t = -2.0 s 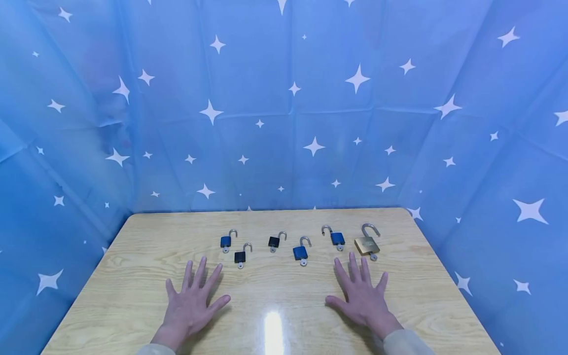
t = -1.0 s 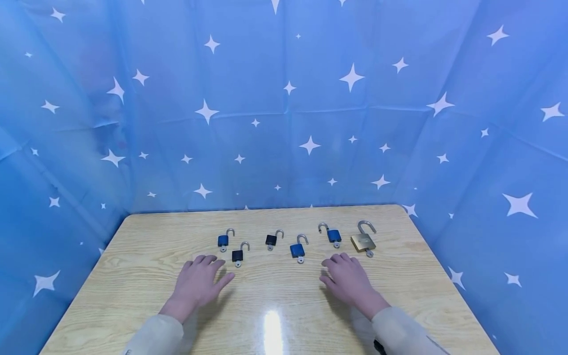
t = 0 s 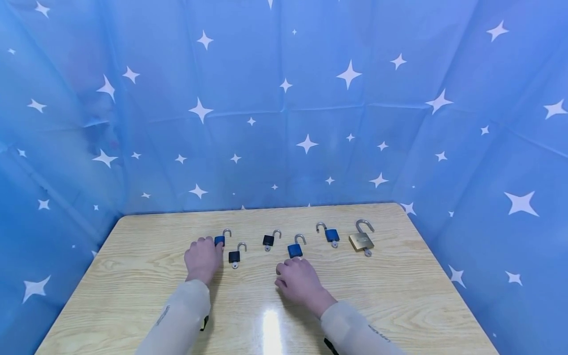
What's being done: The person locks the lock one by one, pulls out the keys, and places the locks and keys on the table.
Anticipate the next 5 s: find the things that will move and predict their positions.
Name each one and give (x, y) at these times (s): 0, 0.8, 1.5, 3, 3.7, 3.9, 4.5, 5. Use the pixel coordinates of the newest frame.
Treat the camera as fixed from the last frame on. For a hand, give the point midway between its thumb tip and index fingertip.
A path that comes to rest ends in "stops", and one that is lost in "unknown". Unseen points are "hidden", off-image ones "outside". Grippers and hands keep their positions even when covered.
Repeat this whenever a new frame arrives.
small blue padlock: (219, 241) (221, 238) (220, 240) (271, 276) (277, 277) stops
left hand: (223, 247) (227, 244) (227, 246) (279, 279) (288, 282) stops
right hand: (285, 279) (281, 282) (278, 283) (289, 263) (285, 265) (284, 264) (286, 270) (286, 271)

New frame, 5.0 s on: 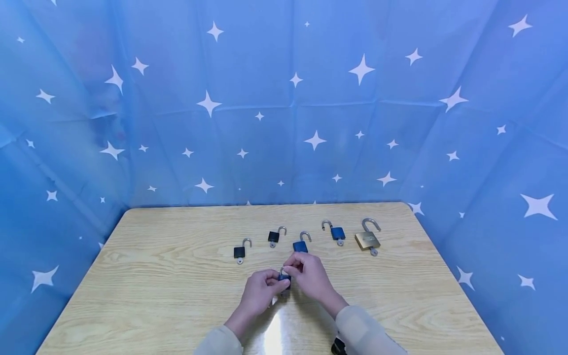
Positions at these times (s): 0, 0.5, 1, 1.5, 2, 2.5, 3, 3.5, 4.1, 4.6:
small blue padlock: (284, 278) (282, 273) (280, 269) (280, 268) (280, 269) (278, 270) (277, 270) (277, 271) (273, 266) (268, 268)
small silver key: hidden (285, 288) (282, 282) (283, 282) (282, 282) (280, 283) (279, 283) (279, 284) (277, 292) (275, 298)
left hand: (295, 283) (294, 277) (291, 271) (290, 269) (290, 269) (288, 270) (288, 270) (288, 272) (283, 267) (277, 268)
right hand: (292, 269) (299, 271) (295, 284) (292, 282) (290, 282) (289, 284) (288, 286) (288, 288) (287, 296) (283, 301)

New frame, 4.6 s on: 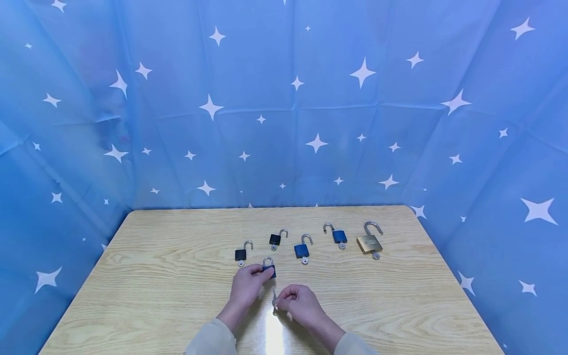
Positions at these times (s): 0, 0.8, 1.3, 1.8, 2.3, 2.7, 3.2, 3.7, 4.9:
small blue padlock: (269, 270) (259, 274) (257, 277) stops
small silver key: (275, 301) (269, 307) (264, 307) (257, 301) stops
left hand: (278, 271) (268, 277) (263, 276) (260, 276) (252, 271) (246, 268) (243, 266) (242, 259) (247, 259)
right hand: (283, 304) (279, 313) (274, 311) (270, 307) (269, 302) (272, 303) (271, 301) (294, 290) (311, 284)

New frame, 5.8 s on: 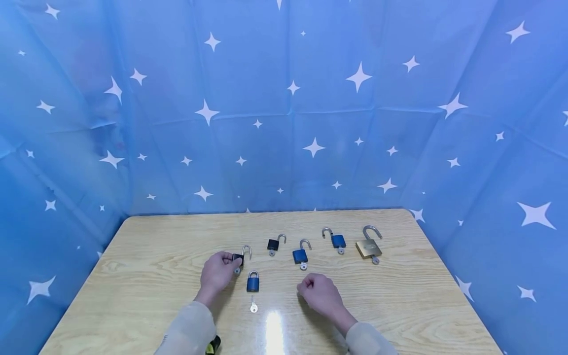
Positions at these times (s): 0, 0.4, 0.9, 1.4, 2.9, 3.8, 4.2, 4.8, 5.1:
small black padlock: (238, 259) (249, 261) (271, 275) (279, 280) (285, 284) (288, 286) (287, 286) (285, 287) (279, 281)
small silver key: (237, 270) (248, 272) (271, 286) (278, 292) hidden (288, 299) (287, 299) (286, 300) (280, 294)
left hand: (244, 261) (255, 262) (277, 275) (286, 281) (293, 286) (297, 288) (296, 287) (295, 288) (290, 281)
right hand: (307, 290) (303, 289) (304, 274) (301, 265) (291, 267) (293, 270) (293, 275) (291, 274) (297, 275)

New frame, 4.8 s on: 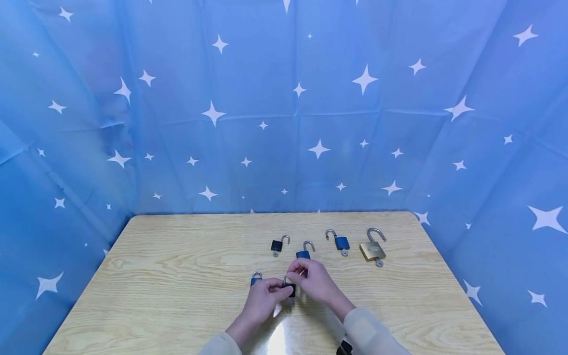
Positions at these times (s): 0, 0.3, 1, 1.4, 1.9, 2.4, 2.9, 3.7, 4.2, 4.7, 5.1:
small black padlock: (289, 288) (283, 281) (278, 275) (279, 275) (280, 277) (279, 278) (279, 277) (272, 271) (272, 279) (273, 284) (274, 285)
small silver key: (289, 301) (284, 294) (281, 287) (281, 288) (281, 290) (279, 291) (280, 292) (279, 298) (284, 299) stops
left hand: (299, 289) (293, 282) (288, 276) (288, 277) (289, 278) (287, 281) (287, 281) (280, 273) (280, 280) stops
right hand: (295, 274) (301, 276) (291, 289) (290, 288) (288, 289) (288, 294) (288, 296) (288, 300) (291, 305) (292, 307) (294, 309)

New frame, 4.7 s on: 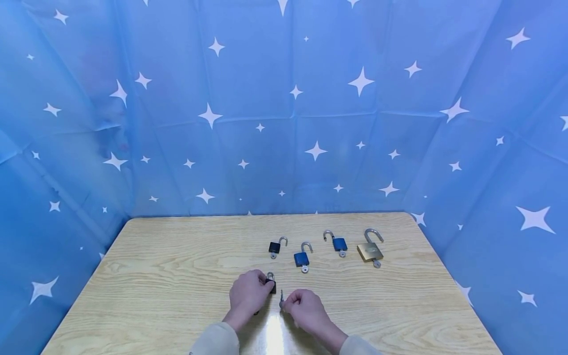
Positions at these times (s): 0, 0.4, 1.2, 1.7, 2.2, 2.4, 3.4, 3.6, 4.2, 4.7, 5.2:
small silver key: (282, 301) (282, 303) (277, 307) stops
left hand: (278, 284) (278, 285) (270, 277) (258, 272) (257, 274) (258, 275) (263, 270) (266, 266) (278, 255) (283, 253) (283, 254)
right hand: (290, 309) (292, 311) (287, 313) (286, 314) (284, 314) (284, 314) (295, 303) (302, 296) (316, 284) stops

